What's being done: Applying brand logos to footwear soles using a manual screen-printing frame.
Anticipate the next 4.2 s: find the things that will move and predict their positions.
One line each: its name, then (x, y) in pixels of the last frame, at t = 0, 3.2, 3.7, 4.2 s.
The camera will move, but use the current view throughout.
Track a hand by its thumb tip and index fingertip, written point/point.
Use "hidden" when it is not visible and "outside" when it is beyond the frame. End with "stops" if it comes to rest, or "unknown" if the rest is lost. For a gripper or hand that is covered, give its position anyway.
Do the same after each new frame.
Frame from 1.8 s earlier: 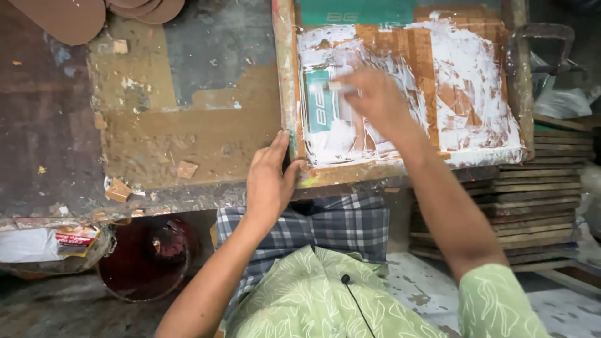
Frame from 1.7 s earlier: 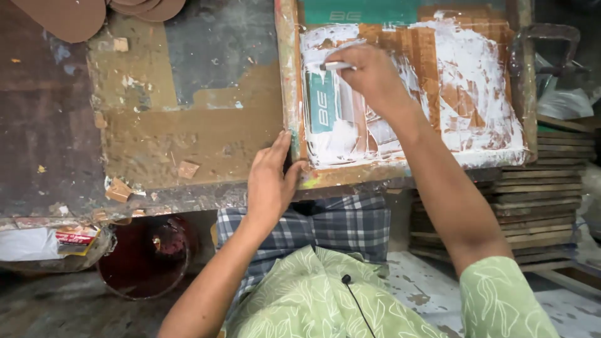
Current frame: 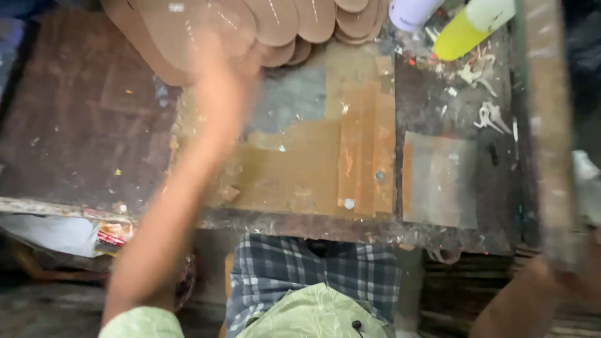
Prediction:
wooden screen-printing frame: (549, 122) (465, 178) stops
small ink-covered squeegee: hidden (445, 214) (446, 212) (465, 205)
brown sole: (178, 28) hidden hidden (238, 1)
right hand: (581, 246)/(589, 229) (439, 227)/(451, 217) (442, 228)/(454, 216) (462, 216)/(469, 201)

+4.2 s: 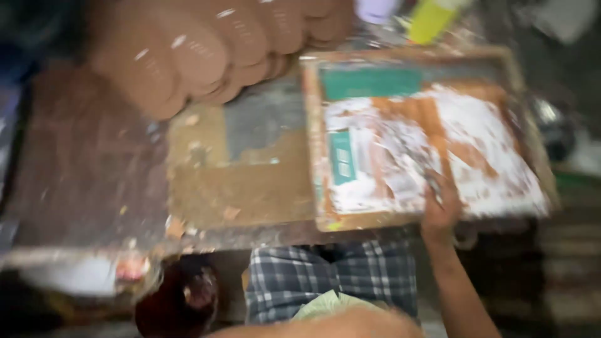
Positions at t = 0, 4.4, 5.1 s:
small ink-covered squeegee: (430, 178) (451, 183) (402, 173)
left hand: outside/(363, 319) (111, 83)/(89, 84) (86, 152)/(11, 160)
right hand: (431, 189)/(432, 174) (445, 190)/(449, 185) (405, 183)/(405, 176)

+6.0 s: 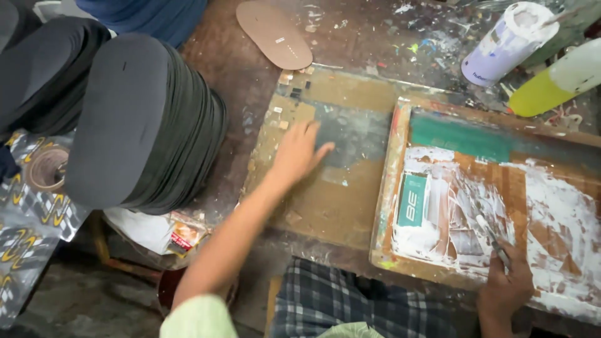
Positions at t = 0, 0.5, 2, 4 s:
small ink-covered squeegee: (493, 239) (514, 256) (489, 213) hidden
brown sole: (274, 36) (292, 32) (264, 13) hidden
small stack of black soles: hidden hidden (150, 68) (296, 128)
left hand: (330, 147)/(316, 123) (337, 79)/(318, 67) (139, 135)/(103, 85) (449, 303)/(470, 273)
right hand: (499, 256)/(500, 249) (517, 271)/(522, 267) (489, 228)/(489, 224) unknown

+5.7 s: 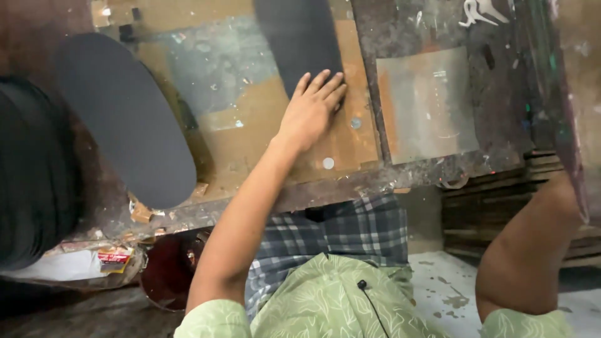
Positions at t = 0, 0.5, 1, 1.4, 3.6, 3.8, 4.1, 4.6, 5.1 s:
wooden screen-printing frame: hidden hidden (527, 83) (369, 76) hidden hidden hidden hidden (390, 60)
small ink-covered squeegee: hidden hidden (591, 76) (350, 107) hidden hidden hidden hidden (357, 158)
black sole: (299, 38) (304, 74) (302, 78) hidden hidden hidden (62, 31) stops
black sole: hidden hidden hidden hidden (89, 98) (128, 111) (270, 78) (322, 71) (312, 68)
left hand: (336, 108)/(341, 84) (331, 160)/(346, 136) (324, 178)/(342, 155) (296, 151)/(277, 126) (180, 145)/(98, 109) (224, 183)/(206, 161) (347, 155)/(328, 112) (368, 189)/(364, 139) (302, 148)/(284, 124)

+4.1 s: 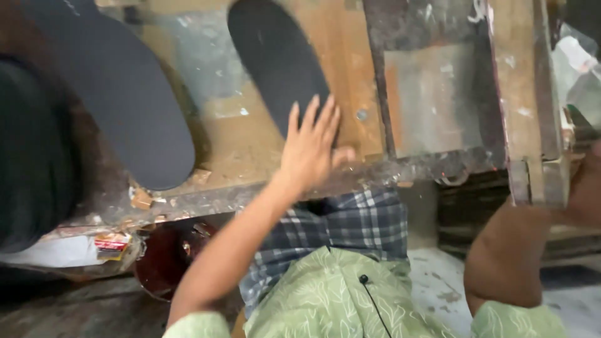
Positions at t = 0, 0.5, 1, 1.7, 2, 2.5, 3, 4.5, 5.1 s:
wooden screen-printing frame: hidden hidden (412, 62) (409, 65) (424, 66) (525, 71) outside (395, 76) (394, 71)
small ink-covered squeegee: hidden hidden (363, 157) (342, 156) (437, 145) (588, 119) outside (339, 155) (330, 164)
black sole: (280, 70) (334, 67) (324, 63) (307, 54) (296, 49) (301, 43) hidden hidden hidden
left hand: (352, 153)/(335, 108) (371, 188)/(369, 138) (308, 144)/(290, 118) (307, 158)/(291, 127) (323, 143)/(320, 106) (263, 59)/(257, 53) (250, 152)/(257, 133) (294, 160)/(274, 131) (294, 164)/(278, 132)

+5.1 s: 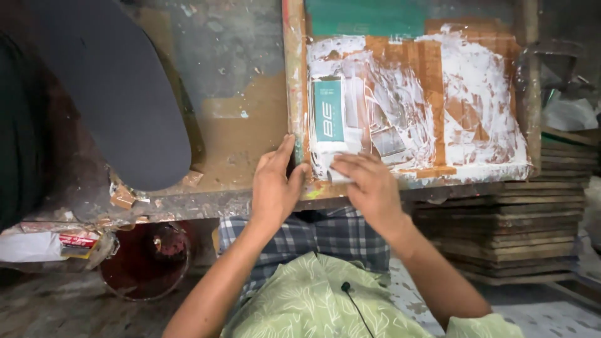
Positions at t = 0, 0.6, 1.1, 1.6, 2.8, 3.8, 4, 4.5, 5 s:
wooden screen-printing frame: (411, 84) (504, 110) hidden hidden (419, 84) (417, 79) (438, 84) hidden hidden
small ink-covered squeegee: (342, 170) (569, 126) hidden hidden (362, 160) (348, 167) (396, 164) hidden hidden
black sole: hidden (148, 91) (148, 91) (209, 105) hidden hidden (306, 61) (336, 78) (337, 84)
left hand: (304, 168)/(290, 135) (307, 80)/(296, 75) unknown
right hand: (350, 178)/(334, 161) (576, 172)/(592, 152) unknown

